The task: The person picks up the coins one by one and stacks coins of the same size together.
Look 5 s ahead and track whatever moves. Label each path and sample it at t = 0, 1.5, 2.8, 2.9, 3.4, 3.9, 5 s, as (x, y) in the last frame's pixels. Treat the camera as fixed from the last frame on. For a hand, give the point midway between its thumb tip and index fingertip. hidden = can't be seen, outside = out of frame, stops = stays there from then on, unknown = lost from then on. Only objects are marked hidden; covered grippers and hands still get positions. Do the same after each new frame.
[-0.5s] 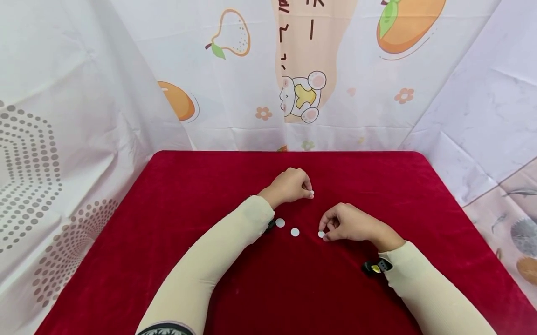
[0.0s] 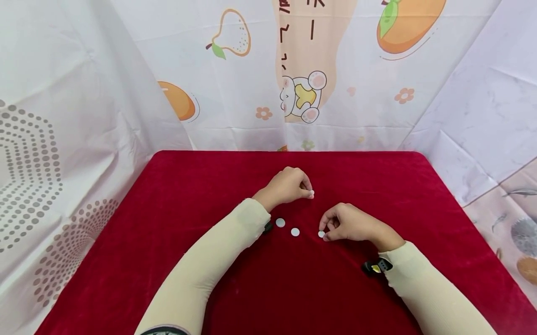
small silver coin: (311, 193) (317, 224) (317, 231) stops
left hand: (311, 196) (316, 228) (315, 237) stops

